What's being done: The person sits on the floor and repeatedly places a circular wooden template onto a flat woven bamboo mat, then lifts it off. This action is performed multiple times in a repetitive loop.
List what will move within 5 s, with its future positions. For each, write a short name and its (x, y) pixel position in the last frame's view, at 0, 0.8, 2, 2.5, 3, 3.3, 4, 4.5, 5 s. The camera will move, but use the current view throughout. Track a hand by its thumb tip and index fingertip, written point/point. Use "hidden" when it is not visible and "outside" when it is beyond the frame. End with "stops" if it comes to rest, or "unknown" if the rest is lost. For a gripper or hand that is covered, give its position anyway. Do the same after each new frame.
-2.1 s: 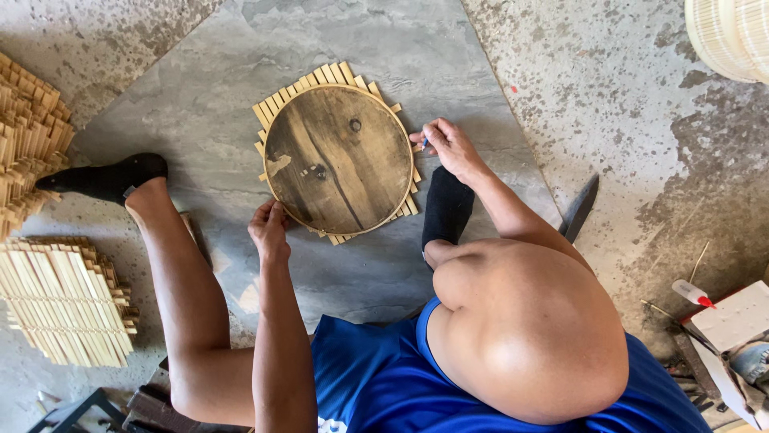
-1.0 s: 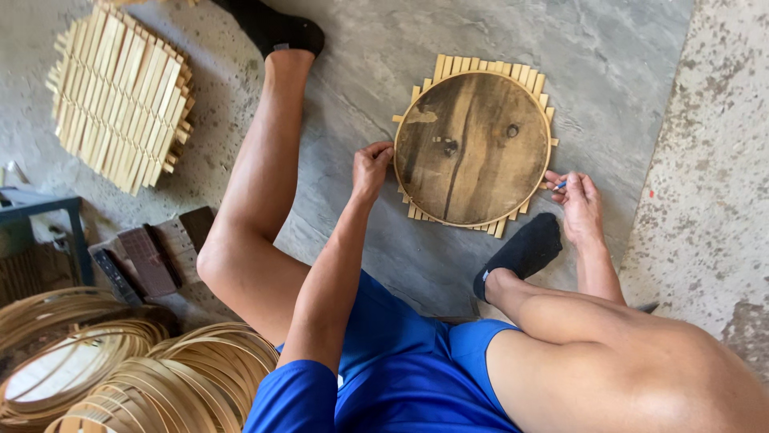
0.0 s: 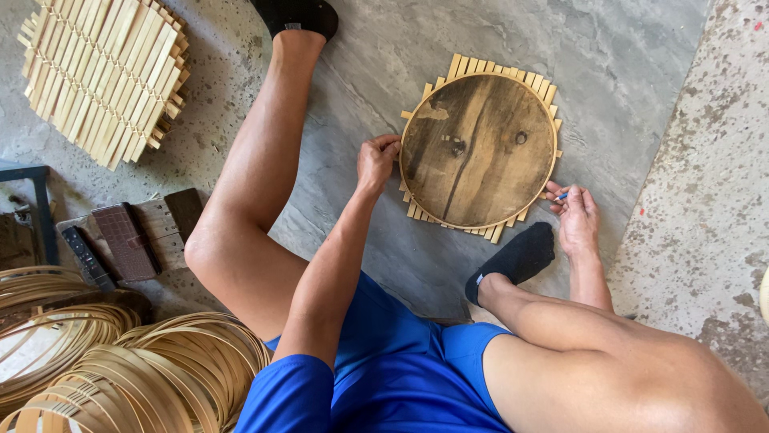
round wooden template: (478, 150) (478, 151) (525, 156) (531, 154) (525, 149) (520, 145) (491, 144) (476, 140) (483, 142)
left hand: (399, 143)/(401, 137) (398, 144)/(399, 137) (399, 135)/(396, 135) (399, 135)/(396, 135) (396, 135)/(394, 135) (396, 137)/(394, 137) (383, 134)/(386, 136) (392, 141)/(390, 139) (388, 134)/(387, 132)

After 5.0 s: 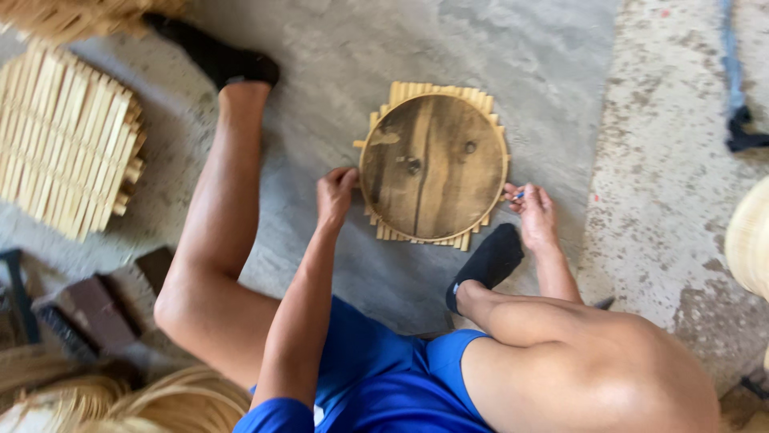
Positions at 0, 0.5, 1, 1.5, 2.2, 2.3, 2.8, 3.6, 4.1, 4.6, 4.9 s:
round wooden template: (433, 167) (456, 180) stops
small blue pen: (519, 195) (538, 185) (415, 153) hidden hidden hidden hidden hidden (555, 194) hidden hidden
left hand: (351, 172)/(350, 170) (421, 204)/(417, 167) (429, 209)/(415, 172) (404, 184)/(392, 151) (472, 179)/(474, 144) (473, 182)/(474, 145) (470, 185)/(472, 146) (482, 218)/(480, 150) (481, 211)/(480, 146) (461, 189)/(467, 145) (458, 190)/(462, 150)
right hand: (529, 188)/(520, 193) (548, 178)/(543, 177) (421, 150)/(420, 143) (374, 165)/(366, 162) (394, 140)/(393, 138) (399, 134)/(398, 132) (419, 114)/(418, 112) (558, 144)/(560, 141) (557, 197)/(559, 192) (481, 239)/(481, 230) (377, 232)/(374, 223)

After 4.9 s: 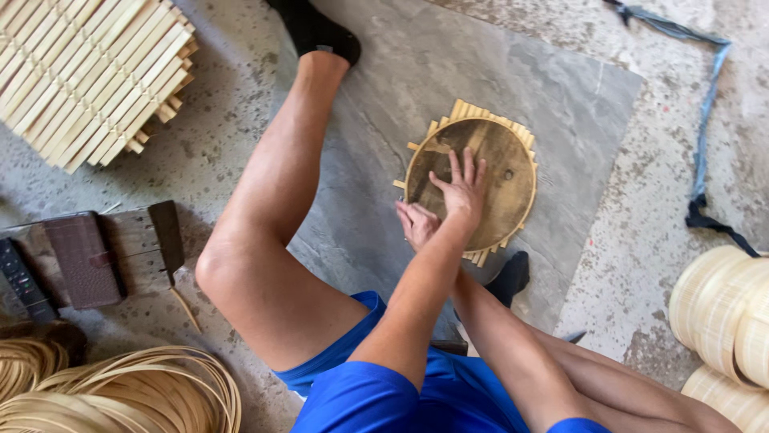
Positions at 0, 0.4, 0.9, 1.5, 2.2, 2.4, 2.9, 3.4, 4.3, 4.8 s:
round wooden template: (470, 184) (470, 184) (470, 184) (470, 184) (470, 184) (470, 184) (470, 184) (485, 172) (490, 45) (490, 45)
woven bamboo slat mat: (469, 182) (469, 182) (469, 182) (469, 182) (469, 182) (469, 182) (469, 182) (469, 182) (479, 195) (362, 20)
small blue pen: hidden hidden (409, 221) (405, 216) (458, 252) (484, 249) (584, 187) (575, 249) (536, 241) (524, 256)
left hand: (472, 191)/(483, 157) (465, 208)/(474, 173) (475, 191)/(484, 159) (474, 186)/(484, 153) (467, 186)/(478, 152) (466, 191)/(478, 151) (459, 200)/(468, 146) (428, 135)/(421, 139) (432, 175)/(426, 180) (294, 162)/(299, 153)
right hand: (401, 213)/(400, 204) (384, 187)/(385, 179) (411, 234)/(412, 228) (399, 225)/(399, 218) (463, 264)/(458, 259) (495, 259)/(485, 253) (584, 201)/(578, 198) (585, 242)/(579, 244) (546, 231)/(536, 235) unknown

